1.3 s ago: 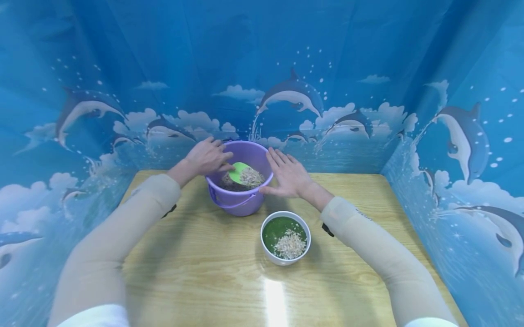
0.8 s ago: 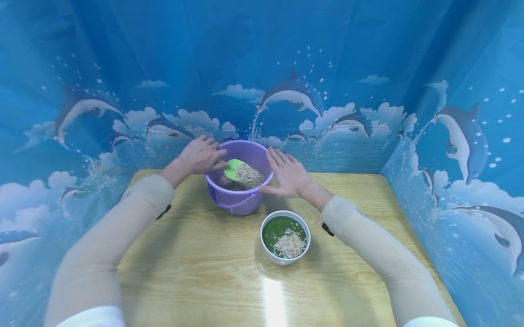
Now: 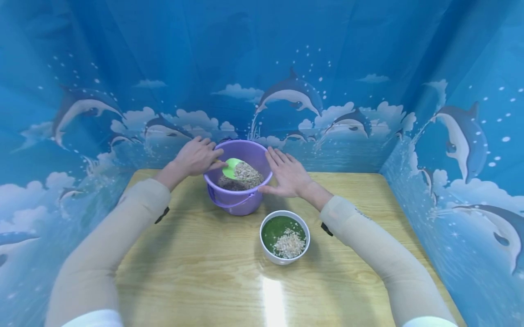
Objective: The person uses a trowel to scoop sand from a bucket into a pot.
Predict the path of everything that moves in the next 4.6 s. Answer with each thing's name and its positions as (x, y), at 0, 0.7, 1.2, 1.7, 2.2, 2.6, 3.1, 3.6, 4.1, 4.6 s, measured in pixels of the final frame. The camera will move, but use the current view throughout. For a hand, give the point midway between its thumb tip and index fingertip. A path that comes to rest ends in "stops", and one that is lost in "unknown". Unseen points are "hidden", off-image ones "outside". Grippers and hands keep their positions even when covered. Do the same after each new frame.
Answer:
green trowel with wooden handle: (231, 168) (231, 167) (231, 166) (233, 168) (236, 172) (240, 177) (247, 186) (252, 196) (253, 204) (255, 211)
left hand: (220, 162) (220, 162) (219, 162) (222, 162) (224, 166) (228, 169) (237, 177) (243, 188) (245, 196) (248, 203)
right hand: (261, 169) (261, 169) (261, 169) (263, 171) (271, 178) (278, 188) (285, 198) (288, 211) (290, 223) (288, 227)

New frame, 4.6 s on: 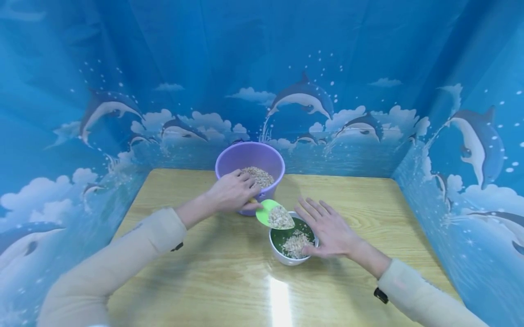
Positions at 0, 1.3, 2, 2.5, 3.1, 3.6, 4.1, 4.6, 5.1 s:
left hand: (258, 202) (260, 202) (261, 200) (259, 202) (256, 204) (254, 201) (256, 199) (256, 197) (250, 195)

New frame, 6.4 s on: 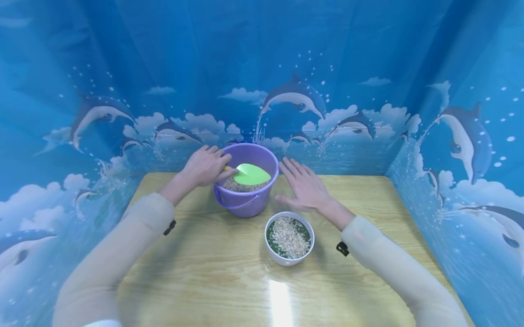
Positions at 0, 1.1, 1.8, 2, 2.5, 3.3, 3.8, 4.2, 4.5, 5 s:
green trowel with wooden handle: (246, 174) (250, 171) (247, 171) (244, 169) (238, 167) (237, 165) (240, 166) (243, 169) (246, 171) (250, 174)
left hand: (230, 170) (237, 165) (235, 162) (233, 160) (226, 159) (227, 152) (228, 151) (232, 157) (237, 161) (242, 166)
right hand: (278, 179) (266, 166) (267, 166) unknown

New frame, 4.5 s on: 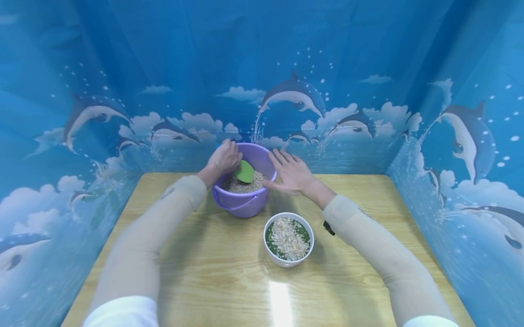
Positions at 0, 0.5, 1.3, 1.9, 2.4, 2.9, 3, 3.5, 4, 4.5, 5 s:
left hand: (235, 161) (240, 166) (242, 171) (243, 173) (241, 172) (240, 172) (240, 171) (239, 170) (238, 168) (235, 165) (231, 163)

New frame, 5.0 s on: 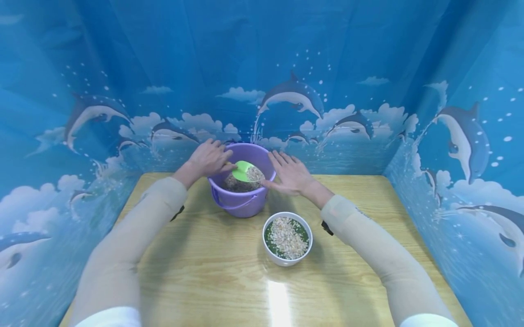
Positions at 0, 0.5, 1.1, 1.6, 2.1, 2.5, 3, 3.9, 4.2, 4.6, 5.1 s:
green trowel with wooden handle: (241, 170) (239, 169) (239, 168) (241, 166) (246, 169) (249, 173) (254, 183) (266, 201) (267, 206) (269, 211) (271, 214)
left hand: (230, 163) (227, 163) (227, 163) (228, 162) (234, 163) (236, 166) (242, 174) (256, 191) (258, 195) (263, 197) (261, 203)
right hand: (265, 166) (264, 166) (264, 166) (265, 164) (275, 170) (281, 179) (287, 190) (295, 215) (293, 221) stops

